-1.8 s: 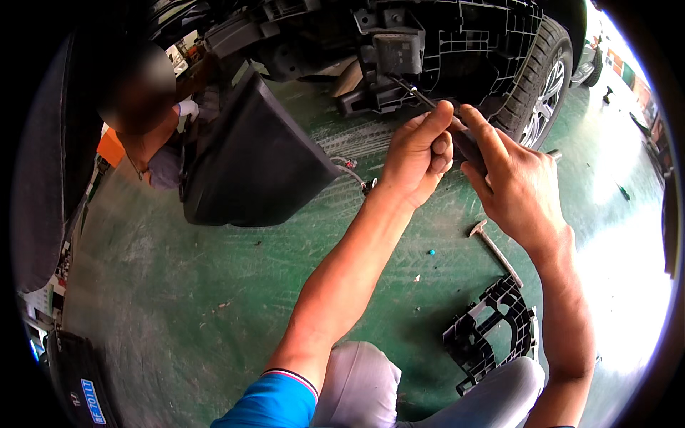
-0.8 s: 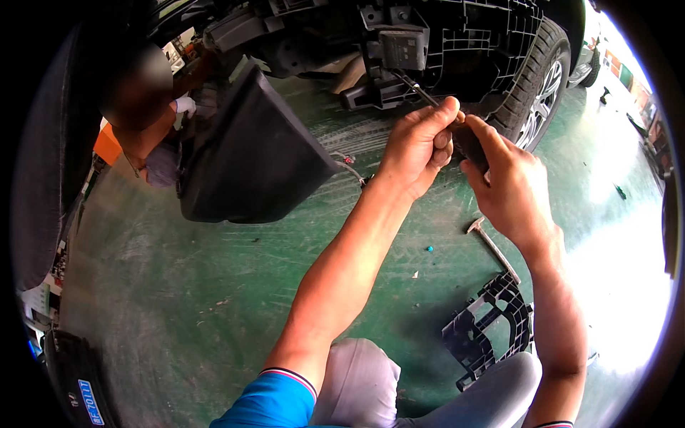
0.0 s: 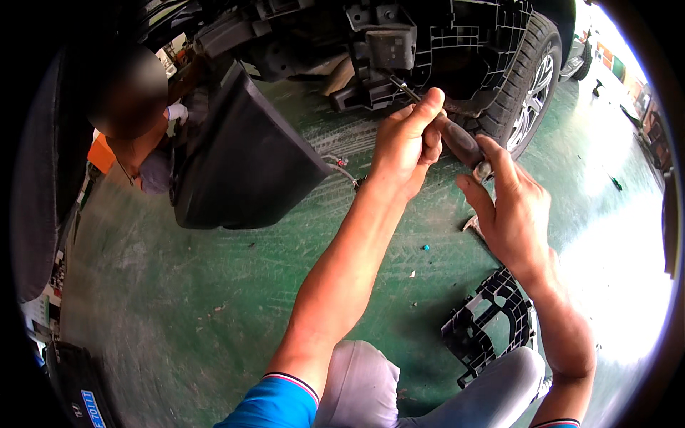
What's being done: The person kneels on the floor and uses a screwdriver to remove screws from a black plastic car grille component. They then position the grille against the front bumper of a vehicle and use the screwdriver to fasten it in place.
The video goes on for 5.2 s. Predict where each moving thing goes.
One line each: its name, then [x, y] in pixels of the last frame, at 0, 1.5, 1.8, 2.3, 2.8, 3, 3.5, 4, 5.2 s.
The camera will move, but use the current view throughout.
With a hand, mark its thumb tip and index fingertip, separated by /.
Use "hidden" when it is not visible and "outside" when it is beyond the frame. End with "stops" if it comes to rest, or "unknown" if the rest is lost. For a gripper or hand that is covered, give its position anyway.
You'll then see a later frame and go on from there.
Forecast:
socket screwdriver with attached ratchet handle: [460, 141] [452, 125] [453, 125] [450, 124] [454, 123] [457, 128] [469, 127] [468, 121] [467, 111]
left hand: [434, 90]/[448, 114] [406, 84]/[441, 101] [411, 87]/[443, 100] [404, 87]/[439, 103] [410, 87]/[441, 97] [412, 91]/[444, 101] [427, 89]/[453, 100] [423, 88]/[451, 96] [426, 83]/[457, 92]
right hand: [474, 175]/[480, 146] [465, 155]/[472, 156] [458, 151]/[462, 166] [460, 155]/[468, 147] [464, 152]/[476, 131] [462, 149]/[460, 139] [470, 140]/[454, 136] [466, 134]/[455, 139] [466, 123]/[456, 126]

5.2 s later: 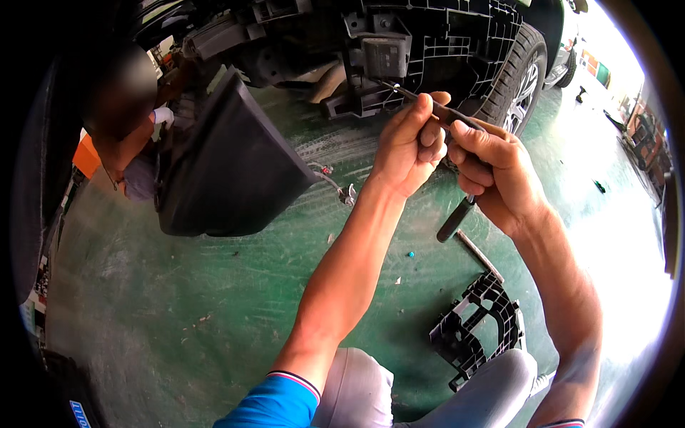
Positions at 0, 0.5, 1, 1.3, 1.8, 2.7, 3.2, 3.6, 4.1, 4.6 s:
socket screwdriver with attached ratchet handle: [454, 119] [457, 126] [463, 124] [460, 129] [463, 127] [445, 136] [442, 135] [471, 170] [460, 249] [458, 249]
left hand: [415, 91]/[443, 101] [416, 93]/[440, 103] [417, 88]/[445, 101] [416, 91]/[444, 105] [415, 94]/[445, 107] [404, 116]/[430, 130] [364, 253]/[368, 246] [350, 221]/[360, 218] [354, 210]/[370, 208] [359, 202]/[374, 204]
right hand: [454, 130]/[443, 133] [455, 140]/[446, 131] [479, 152]/[483, 131] [479, 150]/[483, 124] [470, 156]/[483, 136] [436, 160]/[439, 124] [429, 159]/[435, 127] [465, 195]/[465, 159] [466, 264]/[454, 244] [462, 268]/[454, 240]

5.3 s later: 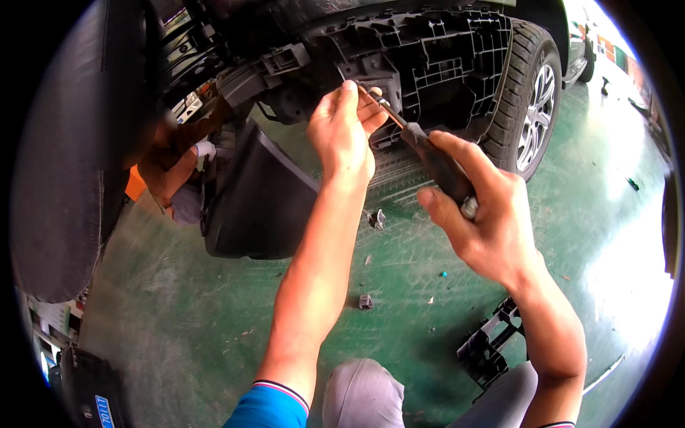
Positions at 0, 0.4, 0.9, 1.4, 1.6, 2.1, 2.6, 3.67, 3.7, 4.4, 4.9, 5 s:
socket screwdriver with attached ratchet handle: [439, 166] [436, 128] [428, 102] [443, 98] [435, 102] [435, 100] [435, 101] [415, 102] [418, 102] [449, 120] [441, 123] [447, 127]
left hand: [348, 84]/[357, 87] [357, 85]/[356, 77] [371, 95]/[378, 88] [388, 83]/[408, 70] [384, 80]/[406, 73] [381, 79]/[407, 72] [381, 74]/[411, 74] [384, 89]/[412, 82] [384, 89]/[412, 83] [403, 92]/[428, 80] [402, 91]/[431, 85] [400, 93]/[428, 87]
right hand: [430, 194]/[438, 139] [420, 151]/[430, 109] [414, 118]/[420, 75] [434, 131]/[445, 83] [466, 129]/[447, 75] [447, 123]/[440, 64] [452, 120]/[433, 64] [446, 136]/[431, 84] [448, 133]/[435, 84] [451, 128]/[446, 122] [429, 130]/[433, 148] [436, 154]/[448, 135]

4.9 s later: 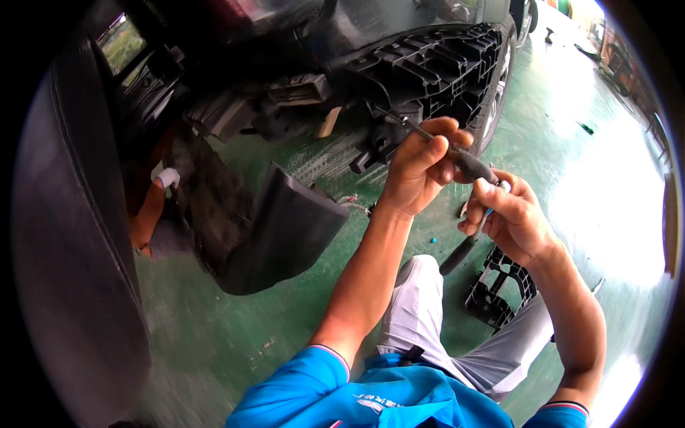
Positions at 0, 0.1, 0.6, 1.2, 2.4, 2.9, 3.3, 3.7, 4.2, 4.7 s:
socket screwdriver with attached ratchet handle: [473, 167] [475, 168] [465, 158] [471, 165] [469, 162] [463, 158] [460, 157] [467, 159] stops
left hand: [434, 132]/[453, 121] [430, 133]/[449, 123] [430, 128]/[446, 116] [425, 133]/[442, 119] [419, 127]/[440, 116] [423, 127]/[441, 117] [421, 129]/[439, 116] [425, 127]/[440, 117] [422, 127]/[436, 115] [417, 131]/[431, 114]
right hand: [477, 187]/[465, 185] [473, 196]/[473, 172] [472, 180]/[478, 156] [466, 182]/[461, 190] [461, 188]/[461, 181] [462, 190]/[470, 163] [465, 181]/[474, 156] [470, 178]/[476, 158] [458, 185]/[454, 181] [459, 181]/[443, 181]

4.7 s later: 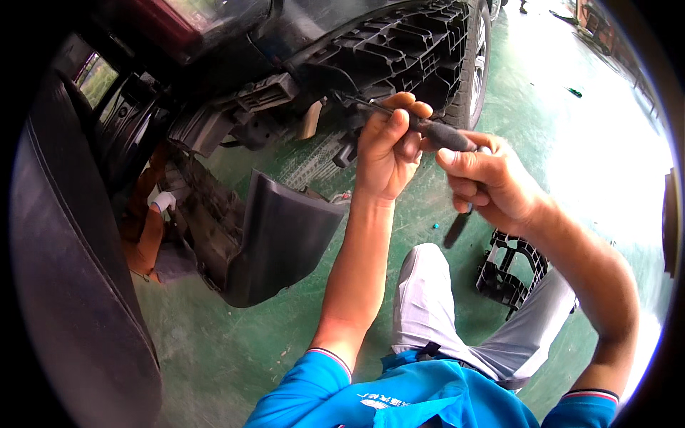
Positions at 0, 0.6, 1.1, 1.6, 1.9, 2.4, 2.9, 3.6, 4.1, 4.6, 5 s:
socket screwdriver with attached ratchet handle: [446, 136] [443, 133] [451, 139] [449, 141] [451, 144] [444, 143] [481, 153] [506, 227] [484, 239] [463, 214] [441, 229]
left hand: [393, 112]/[406, 93] [402, 109]/[413, 91] [397, 111]/[412, 92] [397, 114]/[409, 94] [397, 113]/[408, 95] [401, 170]/[415, 163] [412, 233]/[420, 225] [506, 332]/[514, 312] [434, 257]/[428, 237] [414, 275]/[407, 260] [406, 282]/[401, 264]
right hand: [442, 155]/[427, 159] [444, 169]/[444, 139] [451, 167]/[441, 148] [439, 164]/[428, 153] [445, 173]/[438, 132] [446, 172]/[430, 126] [490, 179]/[475, 126] [509, 240]/[507, 217] [483, 250]/[483, 235] [455, 219]/[462, 225] [437, 232]/[440, 233]

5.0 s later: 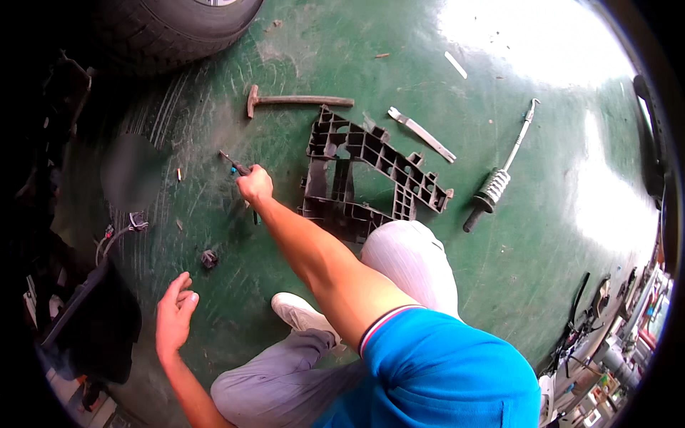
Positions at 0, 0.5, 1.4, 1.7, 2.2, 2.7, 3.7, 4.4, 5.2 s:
socket screwdriver with attached ratchet handle: [243, 171] [253, 178] stops
flat metal pry tool: [422, 134] [422, 134] [422, 134] [411, 123] [402, 175] [433, 198] [419, 209] [417, 213] [414, 216]
right hand: [241, 178]/[250, 172] [259, 188]/[263, 178] [344, 81]/[344, 68] [414, 131]/[413, 117] [428, 183]/[413, 167] [415, 206]/[422, 204] [394, 210]/[417, 217] [388, 211]/[416, 220] [389, 207]/[415, 224]

